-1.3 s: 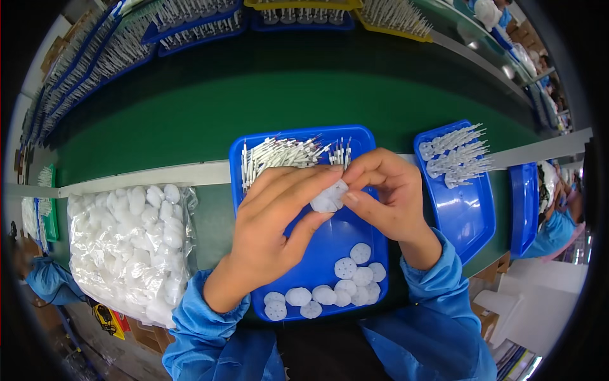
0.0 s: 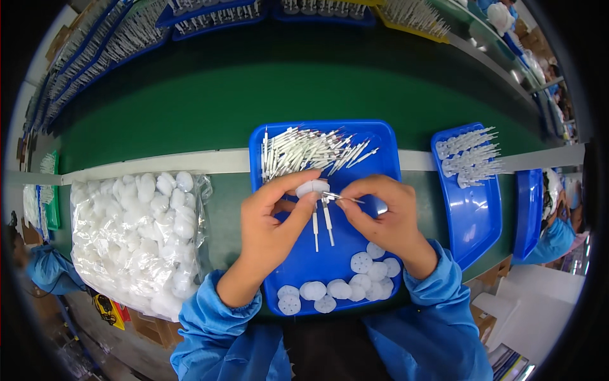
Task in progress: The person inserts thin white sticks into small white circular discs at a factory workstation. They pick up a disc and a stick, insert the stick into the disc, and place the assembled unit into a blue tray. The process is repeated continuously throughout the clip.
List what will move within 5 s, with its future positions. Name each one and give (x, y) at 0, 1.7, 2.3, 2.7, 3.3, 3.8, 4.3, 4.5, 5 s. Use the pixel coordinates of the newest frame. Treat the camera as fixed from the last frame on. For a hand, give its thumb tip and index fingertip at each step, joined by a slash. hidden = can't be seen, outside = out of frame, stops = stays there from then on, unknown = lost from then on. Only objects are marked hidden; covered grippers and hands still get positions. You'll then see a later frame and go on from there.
white perforated plastic disc: (312, 189) (323, 204) (334, 209) (328, 214) (327, 195) (319, 189) (318, 189) (320, 190) (326, 198)
thin white stick: (343, 198) hidden hidden (343, 238) (346, 223) (341, 216) (340, 209) hidden hidden
thin white stick: hidden hidden hidden hidden (372, 196) (347, 201) (356, 201) (348, 203) (337, 196)
left hand: (311, 198)/(315, 173) (330, 218)/(333, 181) (333, 217)/(339, 192) (330, 222)/(338, 197) (319, 201)/(330, 177) (314, 199)/(321, 176) (316, 201)/(323, 176) (318, 203)/(326, 179) (320, 210)/(328, 186)
right hand: (343, 204)/(345, 193) (334, 204)/(337, 182) (340, 212)/(342, 196) (373, 173)/(372, 166) (369, 200)/(378, 180) (351, 207)/(347, 195) (350, 206)/(349, 193) (344, 207)/(344, 193) (341, 204)/(347, 196)

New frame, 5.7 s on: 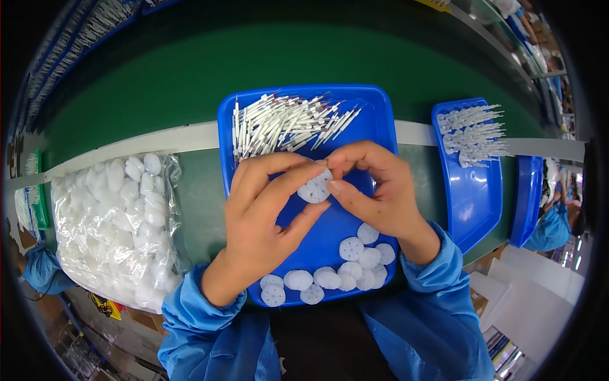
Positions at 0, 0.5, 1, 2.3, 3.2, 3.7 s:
white perforated plastic disc: (315, 186) (321, 190) (323, 197) (290, 161) (299, 170) (297, 170)
thin white stick: hidden hidden hidden (331, 177) (320, 170) (324, 169)
left hand: (314, 204)/(316, 164) (317, 200)/(327, 173) (320, 203)/(332, 174) (282, 178)/(291, 150) (298, 186)/(298, 160) (304, 191)/(294, 153)
right hand: (331, 188)/(327, 161) (324, 195)/(328, 170) (333, 191)/(333, 173) (329, 181)/(324, 167) (325, 181)/(331, 172) (332, 170)/(331, 152)

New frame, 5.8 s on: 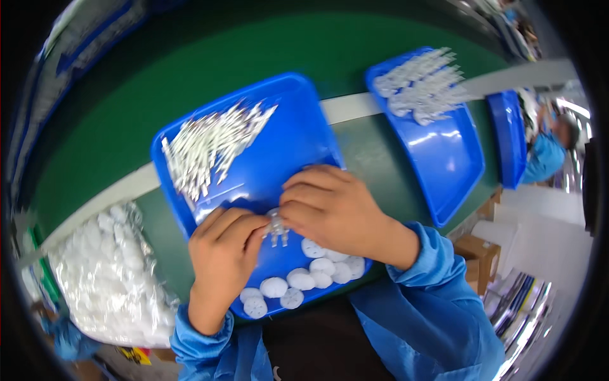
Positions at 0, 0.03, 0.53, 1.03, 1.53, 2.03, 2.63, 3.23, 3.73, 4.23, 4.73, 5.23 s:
white perforated plastic disc: (276, 221) (276, 221) (415, 133) (411, 127) stops
white perforated plastic disc: (255, 307) (255, 307) (255, 307) (255, 307) (260, 304) (239, 289) (214, 163) (225, 170) (231, 174) (241, 187) (249, 190) (217, 194)
thin white stick: hidden hidden hidden hidden hidden (284, 146) (254, 163) (258, 164) (262, 166) (259, 180) (257, 196) (254, 213)
thin white stick: hidden hidden hidden hidden hidden (277, 129) (277, 129) (277, 129) (277, 129) (277, 129) (277, 129) (279, 162)
left hand: (262, 230)/(261, 222) (261, 229)/(260, 221) (230, 243)/(233, 234) (258, 268)/(254, 251) (278, 309)/(259, 287) (238, 281)/(239, 268) (224, 172)/(211, 144) (232, 180)/(224, 153) (247, 185)/(226, 153) (254, 199)/(234, 166) (260, 198)/(246, 168) (225, 200)/(225, 166)
right hand: (294, 223)/(292, 214) (294, 224)/(292, 215) (420, 147)/(429, 143) (412, 153)/(412, 150) (277, 133)/(270, 129) (281, 153)/(281, 142) (255, 169)/(246, 157) (253, 174)/(254, 162) (255, 177)/(254, 164) (257, 188)/(245, 160) (266, 181)/(260, 166) (292, 159)/(279, 149)

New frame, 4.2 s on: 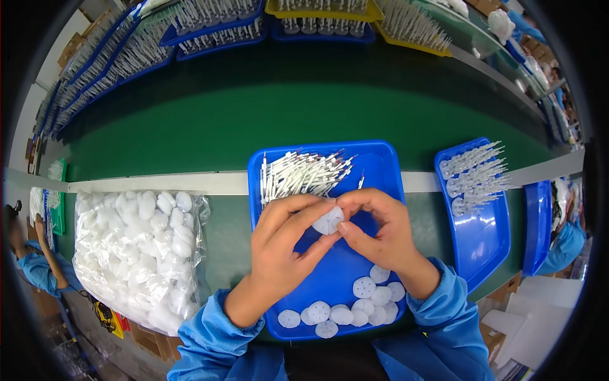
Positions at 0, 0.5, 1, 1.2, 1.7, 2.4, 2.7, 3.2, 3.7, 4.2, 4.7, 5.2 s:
white perforated plastic disc: (328, 220) (333, 225) (315, 220) (303, 218) (306, 206) (319, 213) (323, 218) (325, 218) (331, 225) (339, 234) (301, 229) (305, 216)
thin white stick: (342, 219) (339, 231) (336, 244) (319, 244) (331, 235) (338, 234) hidden hidden hidden hidden (282, 247) (321, 250)
thin white stick: (362, 181) (362, 181) (352, 210) (346, 199) (341, 218) (339, 212) (333, 210) hidden hidden hidden hidden (334, 242)
thin white stick: hidden hidden hidden hidden hidden hidden hidden hidden hidden hidden (344, 163) (344, 220)
left hand: (328, 234)/(328, 202) (335, 235)/(340, 206) (314, 226)/(325, 199) (302, 213)/(313, 192) (309, 214)/(310, 189) (314, 219)/(322, 197) (319, 226)/(324, 204) (330, 231)/(328, 200) (332, 230)/(337, 208) (340, 241)/(349, 219) (299, 212)/(307, 195) (312, 219)/(314, 193)
right hand: (336, 226)/(335, 201) (344, 222)/(342, 209) (364, 211)/(357, 200) (358, 212)/(350, 203) (340, 223)/(338, 211) (337, 220)/(337, 211) (334, 218)/(339, 212) (340, 224)/(339, 197) (336, 228)/(341, 203) (347, 224)/(349, 208) (357, 181)/(351, 174) (340, 223)/(342, 213)

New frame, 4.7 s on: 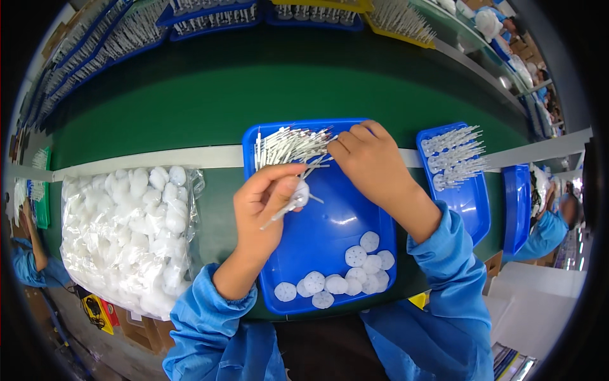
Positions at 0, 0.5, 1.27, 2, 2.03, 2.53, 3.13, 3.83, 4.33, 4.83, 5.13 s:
white perforated plastic disc: (299, 193) (304, 181) (313, 184) (311, 188) (313, 189) (320, 191) (320, 189) (286, 180) (299, 179) stops
thin white stick: (278, 215) (315, 218) (320, 213) hidden hidden hidden hidden (283, 219) (303, 217) (308, 215) (309, 211)
thin white stick: hidden (325, 210) (329, 203) hidden hidden hidden hidden (294, 216) (310, 212) (315, 209) (315, 205)
thin white stick: (332, 139) (335, 189) (329, 184) hidden hidden hidden hidden (304, 212) (320, 205) (326, 203) (321, 200)
thin white stick: hidden hidden hidden hidden hidden hidden hidden (316, 173) (340, 186) (334, 188) (329, 188)
left hand: (294, 180)/(301, 165) (305, 188)/(307, 163) (304, 192)/(315, 170) (319, 205)/(314, 172) (319, 206)/(317, 173) (322, 207)/(323, 173) (321, 202)/(325, 169) (285, 177)/(286, 154) (295, 185)/(303, 159) (298, 186)/(303, 161) (292, 185)/(297, 161)
right hand: (344, 156)/(338, 149) (331, 192)/(333, 182) (324, 190)/(327, 183) (333, 187)/(332, 169) (332, 190)/(330, 170) (330, 199)/(328, 175) (332, 198)/(329, 176) (335, 183)/(330, 176) (348, 189)/(348, 183) (331, 194)/(329, 182) (329, 195)/(326, 183)

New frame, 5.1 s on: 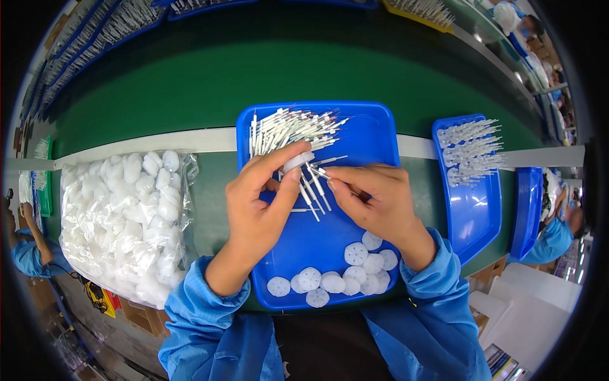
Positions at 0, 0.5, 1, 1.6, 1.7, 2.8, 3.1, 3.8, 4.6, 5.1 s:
white perforated plastic disc: (298, 161) (310, 167) (310, 176) (317, 186) (319, 187) (283, 170) (298, 181) (298, 161) (307, 169) (307, 169)
thin white stick: hidden hidden hidden hidden hidden (339, 158) (321, 184) (327, 179) (325, 169) (323, 171)
left hand: (290, 172)/(297, 146) (304, 180)/(314, 155) (310, 192)/(311, 163) (318, 199)/(321, 168) (318, 196)/(324, 167) (278, 166)/(297, 140) (288, 200)/(317, 147) (287, 173)/(297, 149) (300, 184)/(306, 159) (307, 184)/(306, 157)
right hand: (332, 185)/(329, 172) (328, 178)/(332, 170) (328, 182)/(330, 173) (325, 191)/(328, 165) (328, 193)/(331, 166) (347, 171)/(340, 157) (333, 189)/(325, 176) (331, 191)/(330, 178) (329, 178)/(336, 173) (326, 186)/(331, 171)

